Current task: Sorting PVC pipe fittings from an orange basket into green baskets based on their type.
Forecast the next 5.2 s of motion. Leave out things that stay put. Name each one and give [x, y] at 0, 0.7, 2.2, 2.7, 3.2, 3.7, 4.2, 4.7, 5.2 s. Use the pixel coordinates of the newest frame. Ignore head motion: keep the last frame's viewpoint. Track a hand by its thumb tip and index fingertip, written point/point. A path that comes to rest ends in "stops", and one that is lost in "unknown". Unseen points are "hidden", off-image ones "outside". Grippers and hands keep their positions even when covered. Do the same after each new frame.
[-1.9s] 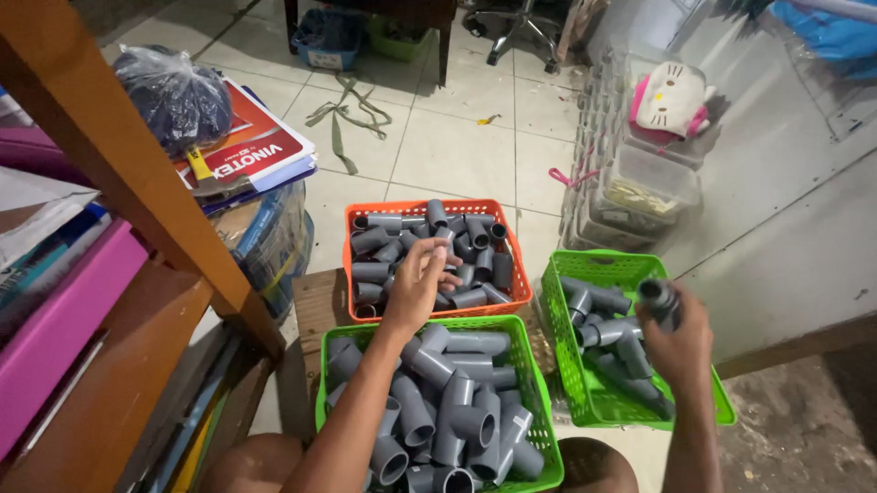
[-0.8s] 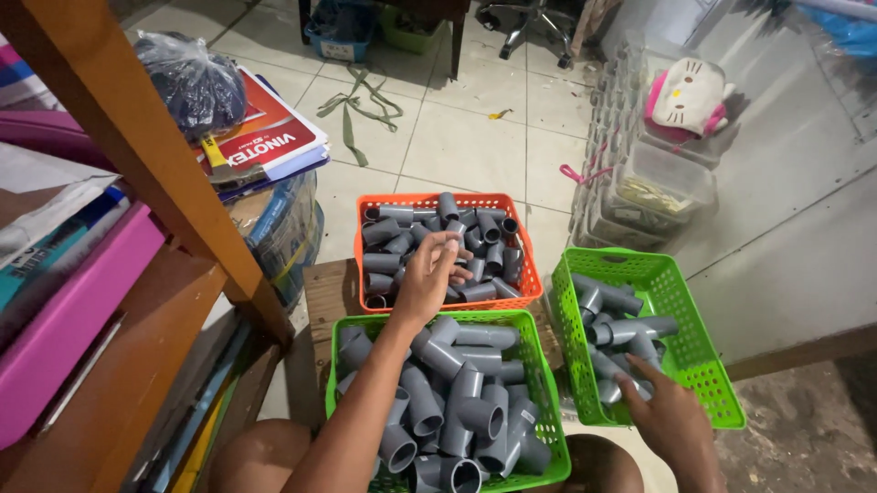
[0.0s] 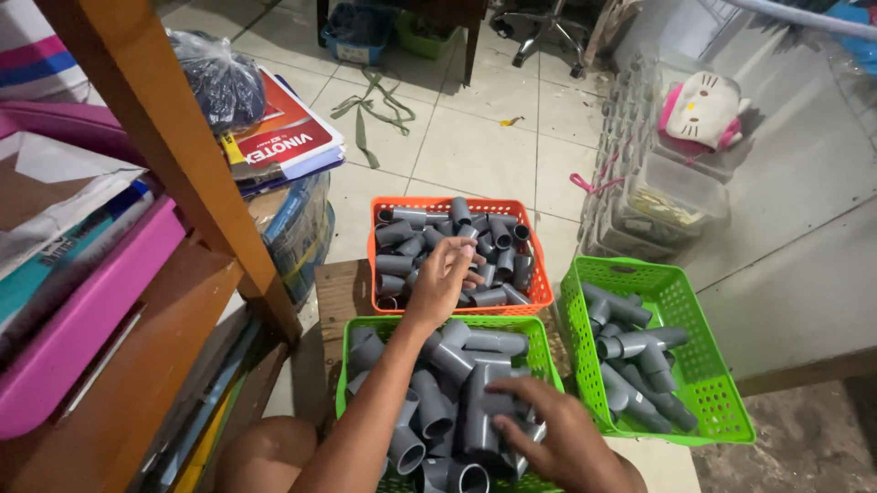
gray PVC tee fitting: [486, 405] [460, 235] [469, 232] [454, 229] [460, 233] [456, 243] [458, 248] [471, 249] [473, 272]
short gray PVC pipe: hidden hidden [527, 243] [512, 235] [512, 226] [498, 253] [497, 248] [507, 246] [492, 243]
left hand: [468, 250]/[476, 246] [466, 246]/[451, 230] [469, 249]/[454, 233] [464, 248]/[433, 223] [449, 241]/[437, 233] [461, 247]/[433, 218] [457, 245]/[437, 220] [451, 239]/[449, 235] [450, 230]/[465, 225]
right hand: [497, 420]/[488, 390] [519, 230]/[513, 216] [513, 241]/[519, 231] [535, 232]/[526, 229] [537, 227]/[526, 219] [523, 244]/[503, 236] [454, 278]/[525, 218] [463, 277]/[529, 221] [496, 266]/[504, 220]

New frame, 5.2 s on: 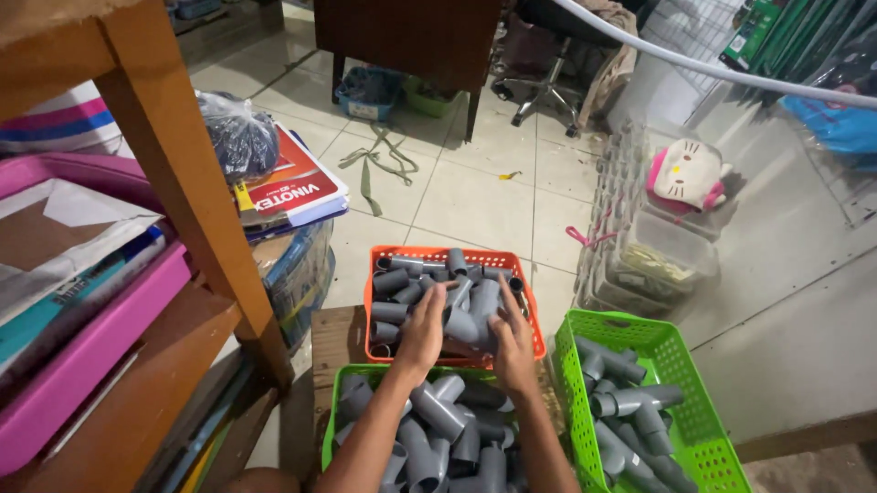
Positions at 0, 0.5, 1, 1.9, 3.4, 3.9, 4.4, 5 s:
gray PVC tee fitting: [467, 320] [472, 318] [435, 300] [458, 316] [463, 302] [463, 303] [437, 287] [436, 288]
short gray PVC pipe: [486, 293] [457, 287] [398, 282] [428, 289] [430, 306] hidden hidden hidden
short gray PVC pipe: hidden hidden hidden [504, 297] [475, 270] [439, 283] [399, 275] [398, 278]
left hand: [446, 279]/[461, 274] [474, 311]/[452, 277] [423, 269]/[398, 273] [449, 284]/[437, 274] [439, 288]/[447, 274] [472, 307]/[435, 277] [436, 279]/[396, 274] [436, 280]/[396, 275]
right hand: [490, 316]/[499, 271] [524, 298]/[488, 278] [448, 331]/[457, 312] [518, 296]/[517, 285] [465, 326]/[492, 268] [479, 322]/[479, 283] [447, 332]/[450, 324] [436, 349]/[437, 335]

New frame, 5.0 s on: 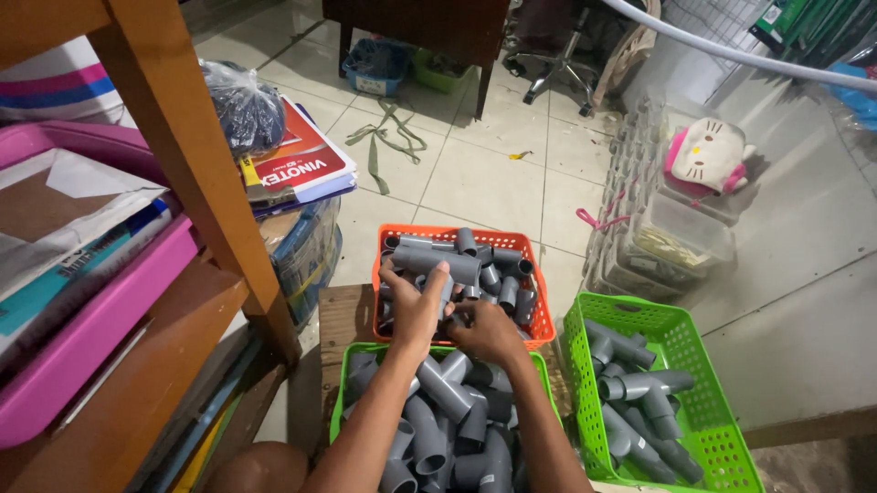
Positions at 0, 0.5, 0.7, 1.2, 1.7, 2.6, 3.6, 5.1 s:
gray PVC tee fitting: [445, 268] [446, 268] [446, 267] [445, 268] [455, 270] [482, 265] [528, 278] [682, 358]
short gray PVC pipe: hidden hidden hidden hidden hidden [485, 290] hidden [688, 395]
short gray PVC pipe: [407, 257] [408, 257] [407, 255] [407, 256] [416, 254] hidden hidden [716, 359]
short gray PVC pipe: hidden hidden hidden [486, 283] [496, 281] hidden [536, 264] [645, 347]
left hand: [446, 261]/[405, 254] [445, 259]/[403, 252] [446, 260]/[404, 254] [445, 264]/[401, 257] [455, 273]/[410, 252] [485, 283]/[448, 254] [465, 276]/[475, 276] [481, 287]/[485, 293]
right hand: [444, 329]/[445, 316] [454, 315]/[448, 302] [449, 316]/[444, 302] [487, 285]/[483, 275] [518, 282]/[509, 269] [474, 301]/[509, 249] [511, 276]/[547, 254] [454, 427]/[449, 385]

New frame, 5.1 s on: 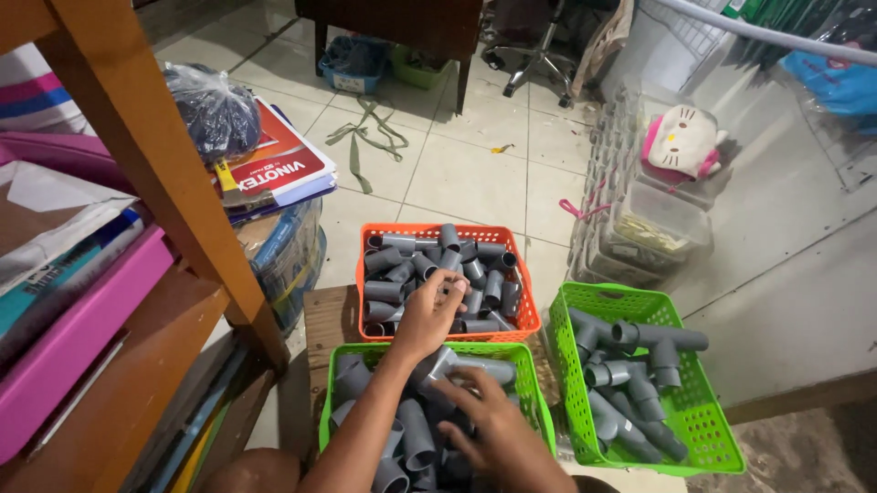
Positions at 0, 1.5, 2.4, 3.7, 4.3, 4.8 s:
gray PVC tee fitting with white label: [437, 373] [425, 254] [418, 255] [442, 278] stops
short gray PVC pipe: hidden hidden [454, 285] [472, 269] hidden hidden
left hand: [462, 283]/[467, 289] [425, 253]/[408, 259] [425, 259]/[401, 259] [442, 276]/[418, 257] [446, 280]/[431, 250] [457, 285]/[437, 255]
right hand: [440, 424]/[433, 382] [439, 292]/[454, 272] [457, 292]/[445, 278] [435, 310]/[501, 237] [439, 316]/[456, 238] [467, 275]/[449, 257]

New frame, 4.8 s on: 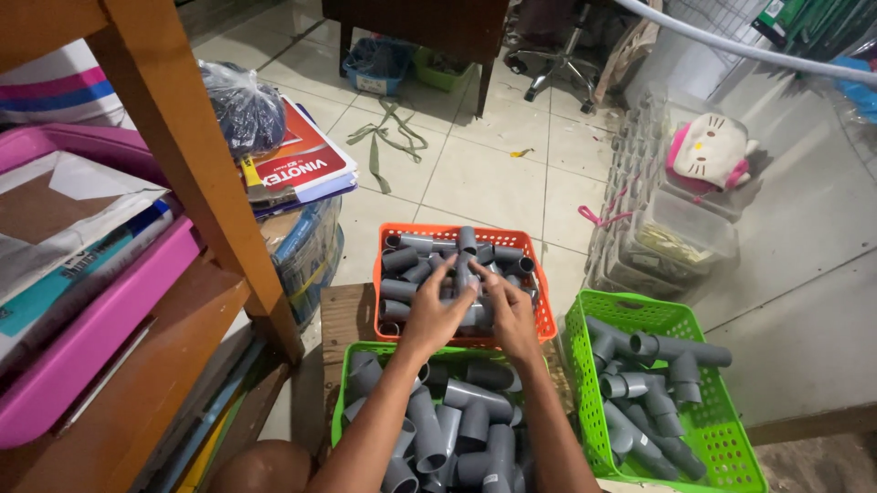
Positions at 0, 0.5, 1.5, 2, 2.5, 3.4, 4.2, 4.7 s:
short gray PVC pipe: hidden [426, 256] [424, 261] [419, 259] [439, 267] [439, 272] [475, 331] [470, 304]
short gray PVC pipe: hidden hidden hidden [497, 282] [502, 277] [469, 240] [446, 279] [429, 274]
left hand: [478, 287]/[458, 255] [458, 275]/[415, 253] [454, 276]/[411, 259] [449, 268]/[411, 257] [466, 280]/[431, 260] [440, 259]/[431, 258] [472, 276]/[449, 265] [449, 263]/[436, 263]
right hand: [488, 277]/[470, 258] [481, 283]/[480, 276] [450, 324]/[459, 321] [480, 281]/[491, 267] [521, 268]/[513, 256] [463, 309]/[493, 248] [496, 276]/[493, 278] [545, 269]/[513, 254]

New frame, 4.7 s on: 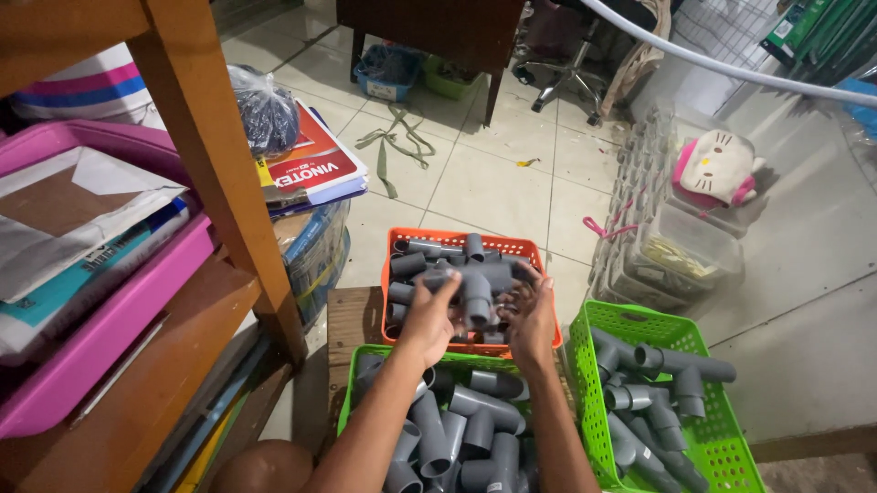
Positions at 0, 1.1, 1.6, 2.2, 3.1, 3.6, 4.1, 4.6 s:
gray PVC tee fitting with white label: [474, 281] [458, 258] [458, 257] [458, 258] [481, 286] [490, 290] [487, 280] [498, 289]
short gray PVC pipe: [477, 311] [477, 288] [479, 291] [477, 293] [483, 325] [491, 328] hidden hidden
short gray PVC pipe: [437, 279] [423, 269] [421, 265] [421, 266] [446, 277] [454, 278] [455, 274] hidden
left hand: [457, 269]/[444, 269] [443, 261]/[418, 254] [425, 254]/[423, 252] [426, 259]/[422, 254] [463, 270]/[454, 260] [471, 279]/[462, 268] [458, 274]/[457, 257] [477, 276]/[483, 258]
right hand: [553, 278]/[520, 263] [458, 318]/[476, 330] [454, 321]/[483, 288] [484, 308]/[491, 282] [530, 291]/[533, 268] [535, 288]/[550, 266] [463, 306]/[510, 247] [487, 299]/[495, 266]

